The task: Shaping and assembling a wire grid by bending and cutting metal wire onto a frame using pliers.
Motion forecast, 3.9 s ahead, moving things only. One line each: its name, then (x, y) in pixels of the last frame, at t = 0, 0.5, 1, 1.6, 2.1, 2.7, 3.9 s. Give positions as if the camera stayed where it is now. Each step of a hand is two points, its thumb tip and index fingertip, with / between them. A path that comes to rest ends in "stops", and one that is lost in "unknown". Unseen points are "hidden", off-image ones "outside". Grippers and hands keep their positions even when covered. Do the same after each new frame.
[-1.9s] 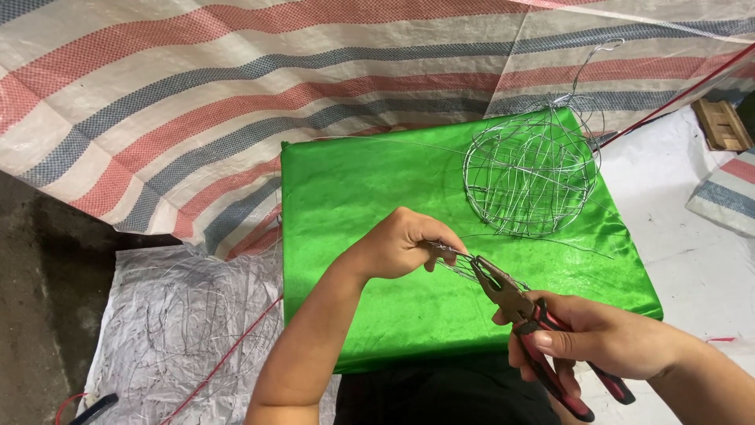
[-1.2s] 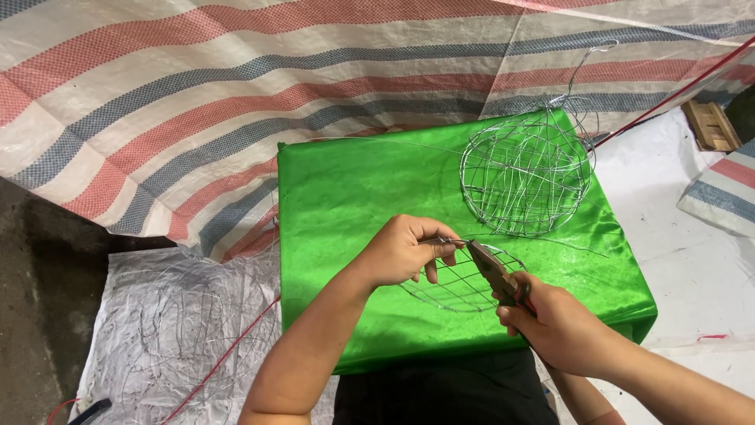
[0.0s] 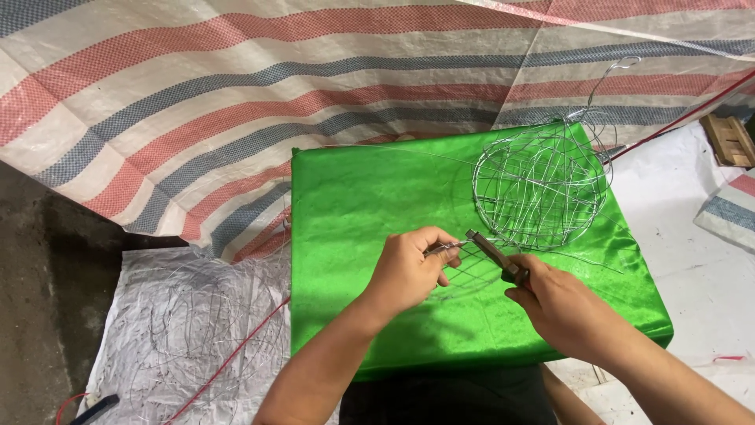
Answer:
round flat wire grid: (454, 269) (446, 270) (446, 270) (438, 249) (439, 246) (433, 218) (415, 142)
red and black pliers: (513, 272) (506, 268) (497, 272) (490, 254) (483, 249) (494, 257) (506, 253)
left hand: (456, 253)/(459, 251) (453, 245)/(456, 249) (449, 246)/(454, 247) (442, 224)/(446, 228) (439, 222)/(442, 225) (426, 212)/(432, 202) (442, 195)/(439, 201)
right hand: (509, 291)/(508, 268) (498, 284)/(504, 266) (491, 294)/(487, 277) (480, 270)/(481, 267) (475, 263)/(476, 252) (496, 272)/(472, 265) (507, 275)/(505, 275)

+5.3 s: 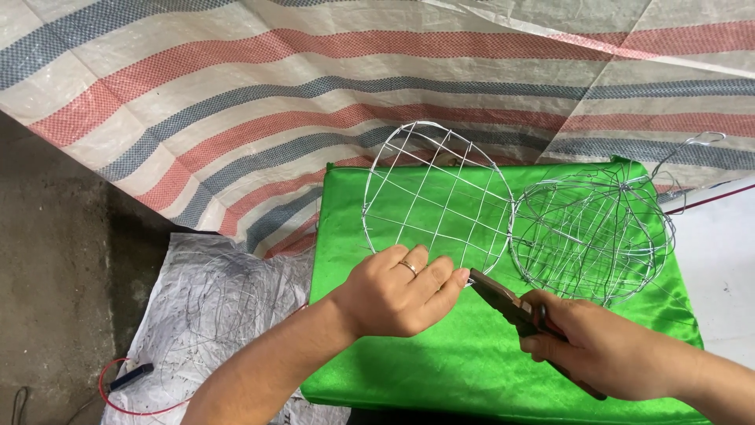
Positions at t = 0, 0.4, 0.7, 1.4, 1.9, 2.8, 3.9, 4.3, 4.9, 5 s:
round flat wire grid: (438, 203) (433, 211) (433, 216) (434, 219) (428, 225) (424, 237) (434, 229) (432, 230) (424, 239) (422, 239)
red and black pliers: (533, 323) (532, 327) (530, 324) (530, 329) (526, 330) (525, 343) (527, 343) (527, 338) (522, 340) (520, 338)
left hand: (467, 269)/(448, 279) (463, 266)/(444, 278) (464, 272)/(446, 283) (466, 278)/(450, 286) (462, 279)/(438, 295) (459, 292)/(438, 306) (468, 290)/(449, 297) (467, 290)/(447, 299) (459, 295)/(447, 298) (459, 296)/(446, 297)
right hand: (521, 344)/(528, 337) (526, 350)/(532, 348) (522, 348)/(532, 346) (522, 352)/(533, 352) (517, 350)/(523, 343) (521, 365)/(519, 349) (522, 366)/(520, 355) (518, 360)/(522, 353) (513, 358)/(515, 346) (510, 359)/(509, 345)

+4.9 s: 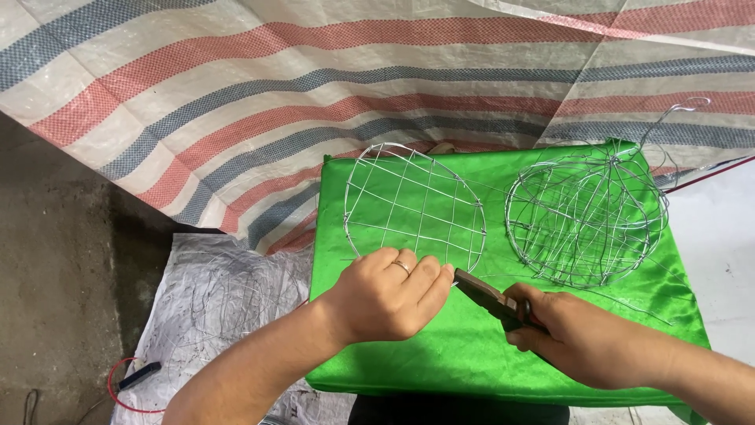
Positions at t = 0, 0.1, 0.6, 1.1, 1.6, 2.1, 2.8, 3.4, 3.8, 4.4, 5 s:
round flat wire grid: (415, 216) (413, 216) (442, 220) (458, 191) (466, 196) (461, 204) (441, 228) (458, 286) (452, 296) (450, 301) (462, 290)
red and black pliers: (517, 316) (515, 315) (540, 327) (541, 322) (537, 341) stops
left hand: (451, 268)/(440, 272) (451, 270)/(438, 272) (396, 210)/(402, 194) (391, 214)/(398, 190) (406, 253)/(398, 222) (451, 282)/(441, 252) (401, 285)/(368, 273) (470, 269)/(459, 235) (474, 250)/(482, 237) (455, 243)/(458, 250) (436, 221)/(458, 211)
right hand: (509, 335)/(511, 324) (506, 336)/(505, 323) (543, 352)/(537, 325) (537, 343)/(532, 304) (454, 315)/(465, 289) (516, 276)/(511, 271) (527, 242)/(521, 235) (496, 249)/(483, 248) (501, 247)/(489, 245) (499, 239)/(490, 238) (514, 229)/(509, 229)

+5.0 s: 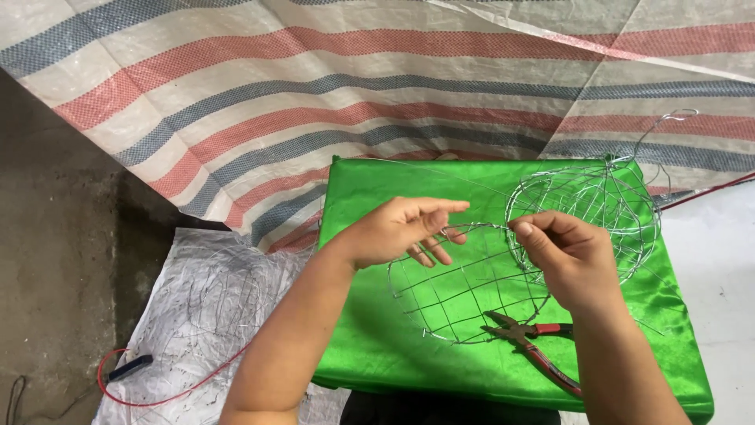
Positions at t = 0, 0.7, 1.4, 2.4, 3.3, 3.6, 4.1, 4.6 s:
round flat wire grid: (467, 283) (445, 288) (442, 282) (439, 260) (477, 278) (469, 297) (460, 271) (476, 283)
left hand: (446, 214)/(466, 207) (477, 248)/(460, 238) (480, 241)/(455, 243) (478, 269)/(453, 250) (460, 252)/(442, 258) (462, 276)/(471, 255) (429, 230)/(445, 230) (458, 236)/(466, 239)
right hand: (519, 227)/(514, 228) (483, 234)/(481, 240) (490, 227)/(493, 243) (485, 248)/(486, 246) (530, 258)/(520, 237) (512, 258)/(503, 245) (563, 312)/(569, 284) (509, 249)/(516, 223)

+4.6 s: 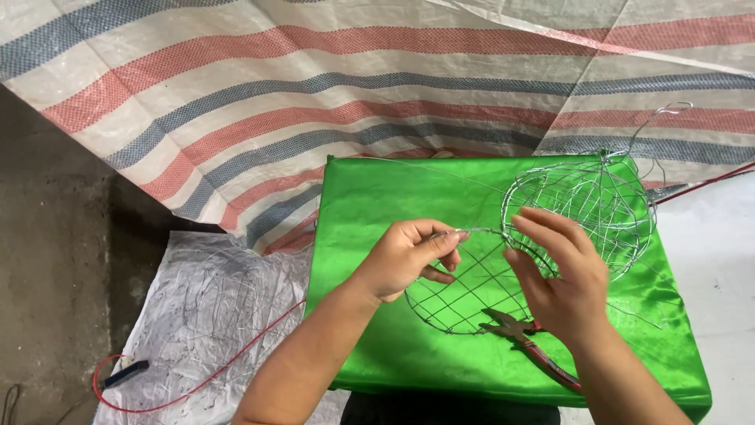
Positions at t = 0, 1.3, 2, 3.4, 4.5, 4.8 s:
round flat wire grid: (474, 281) (471, 304) (464, 303) (467, 289) (437, 220) (436, 217)
red and black pliers: (532, 336) (532, 336) (532, 336) (532, 336) (535, 334) (556, 336)
left hand: (455, 235)/(463, 238) (452, 265)/(460, 259) (457, 270)/(462, 266) (452, 262)/(457, 245) (394, 205)/(393, 201) (401, 209)/(400, 212)
right hand: (507, 247)/(513, 220) (487, 241)/(493, 233) (480, 240)/(487, 233) (475, 241)/(476, 239) (537, 357)/(547, 346) (550, 364)/(525, 339)

